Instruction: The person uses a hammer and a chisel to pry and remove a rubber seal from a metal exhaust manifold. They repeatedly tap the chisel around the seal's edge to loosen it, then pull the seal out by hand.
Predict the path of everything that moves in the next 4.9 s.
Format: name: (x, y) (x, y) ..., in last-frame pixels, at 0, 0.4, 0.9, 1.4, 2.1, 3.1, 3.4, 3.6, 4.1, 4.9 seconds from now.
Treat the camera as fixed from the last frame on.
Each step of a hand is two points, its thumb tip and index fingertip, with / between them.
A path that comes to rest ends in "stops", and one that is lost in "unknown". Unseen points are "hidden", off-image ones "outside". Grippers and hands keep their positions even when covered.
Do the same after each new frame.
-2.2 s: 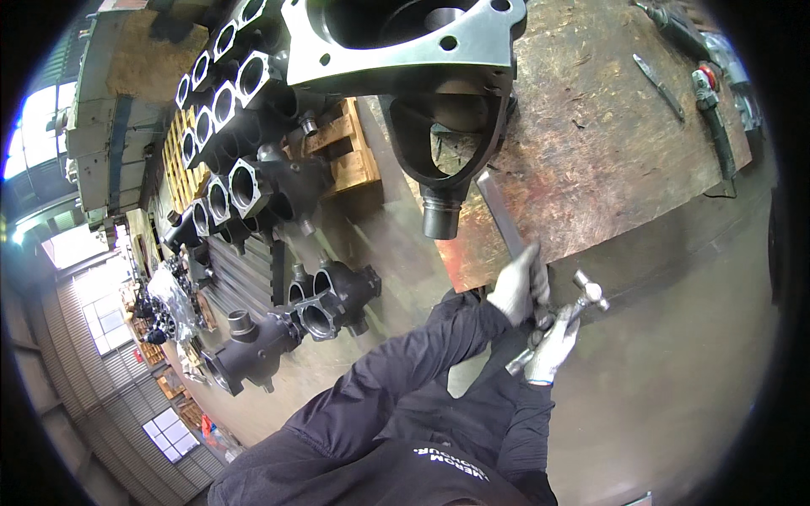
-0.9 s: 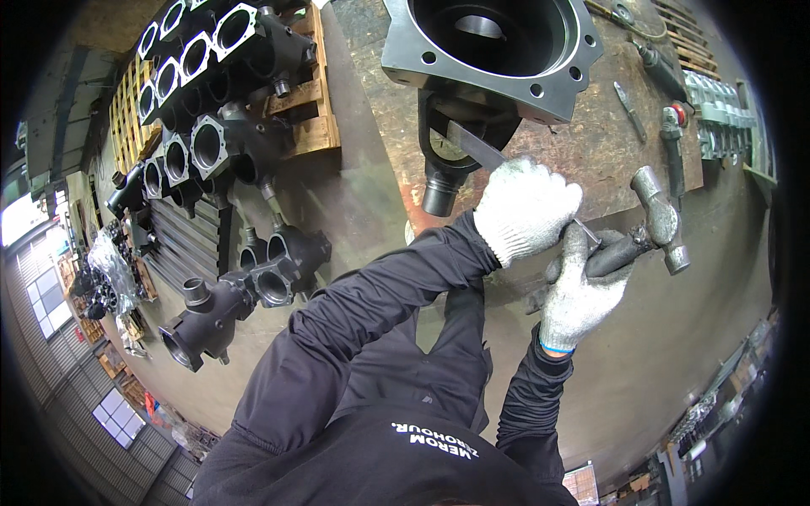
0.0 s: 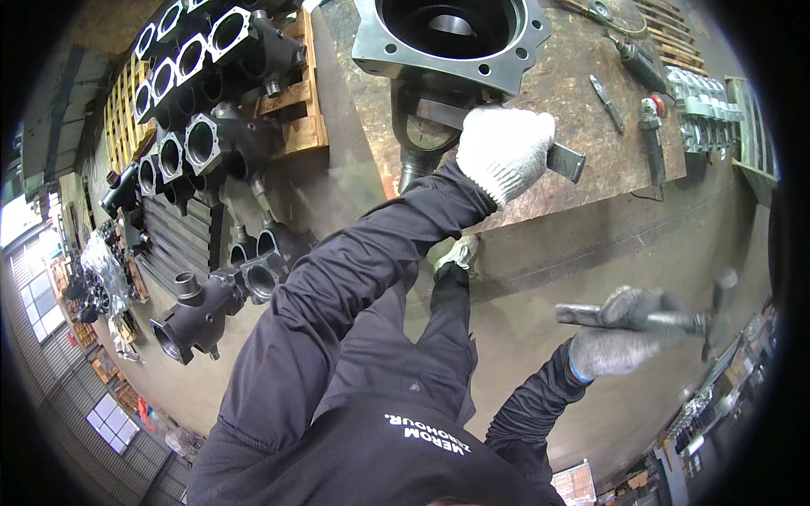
flat steel chisel: (500, 135) (498, 132) (495, 129) (488, 127) (480, 131) (479, 163) (485, 135) stops
ball-peen hammer: (661, 321) (661, 325) (603, 285) (602, 253) (569, 236) (658, 325) (612, 286) (614, 280) (652, 299) (677, 335)
left hand: (536, 146)/(532, 138) (534, 139)/(529, 134) (527, 135)/(524, 131) (524, 136)/(519, 131) (520, 148)/(513, 135) (513, 182)/(510, 171) (521, 154)/(517, 142) (524, 143)/(518, 134) (521, 140)/(513, 134) (518, 139)/(511, 134)
right hand: (664, 324)/(654, 278) (664, 324)/(652, 286) (633, 289)/(609, 265) (623, 273)/(623, 243) (583, 275)/(599, 236) (655, 337)/(642, 292) (614, 296)/(584, 284) (628, 295)/(604, 278) (645, 304)/(626, 275) (654, 329)/(658, 283)

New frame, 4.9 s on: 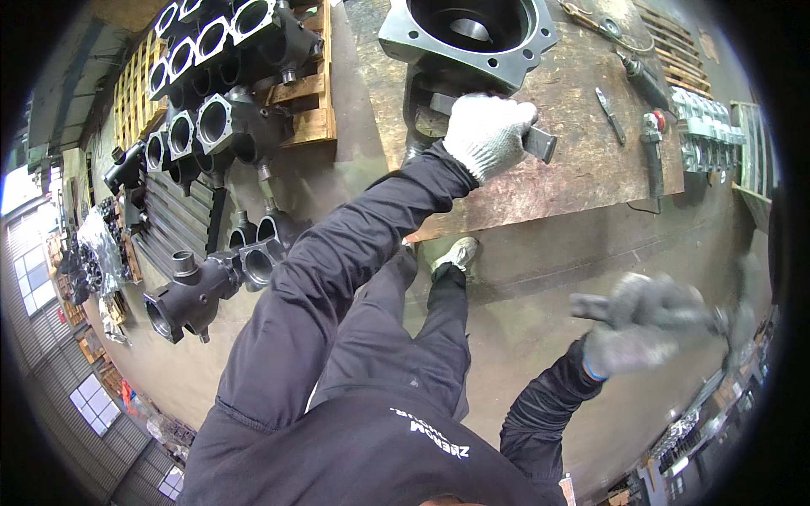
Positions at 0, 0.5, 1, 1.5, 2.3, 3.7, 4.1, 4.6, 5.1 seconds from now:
flat steel chisel: (492, 123) (490, 122) (485, 124) (490, 125) (486, 123) (471, 121) (483, 135) (482, 126) (477, 124)
ball-peen hammer: (673, 316) (596, 273) (587, 249) (665, 309) (670, 338) (534, 224) (645, 312) (560, 247) (561, 236)
left hand: (525, 134)/(519, 129) (521, 132)/(515, 123) (520, 137)/(513, 131) (522, 138)/(515, 130) (519, 135)/(509, 130) (510, 134)/(499, 125) (513, 153)/(506, 144) (511, 141)/(506, 126) (510, 136)/(501, 127)
right hand: (651, 313)/(654, 265) (633, 324)/(637, 285) (612, 266)/(597, 240) (647, 327)/(637, 276) (651, 318)/(635, 294) (565, 242)/(550, 219) (646, 336)/(619, 298) (593, 301)/(586, 255) (588, 246)/(573, 222)

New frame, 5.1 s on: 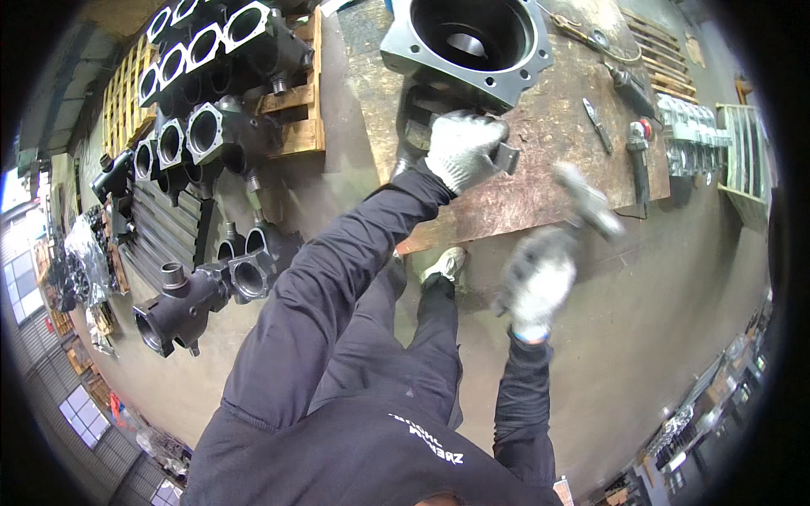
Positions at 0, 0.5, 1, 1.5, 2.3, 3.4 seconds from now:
flat steel chisel: (472, 138) (474, 136) (471, 141) (477, 161) (463, 142) (442, 286)
ball-peen hammer: (554, 245) (645, 313) (623, 339) (571, 278) (600, 290) (491, 336)
left hand: (504, 150)/(495, 141) (505, 148)/(498, 137) (501, 150)/(491, 143) (510, 179)/(502, 174) (492, 147)/(487, 141) (459, 328)/(456, 324)
right hand: (580, 255)/(565, 232) (648, 325)/(625, 290) (616, 324)/(591, 293) (583, 285)/(548, 273) (621, 296)/(582, 280) (460, 332)/(479, 331)

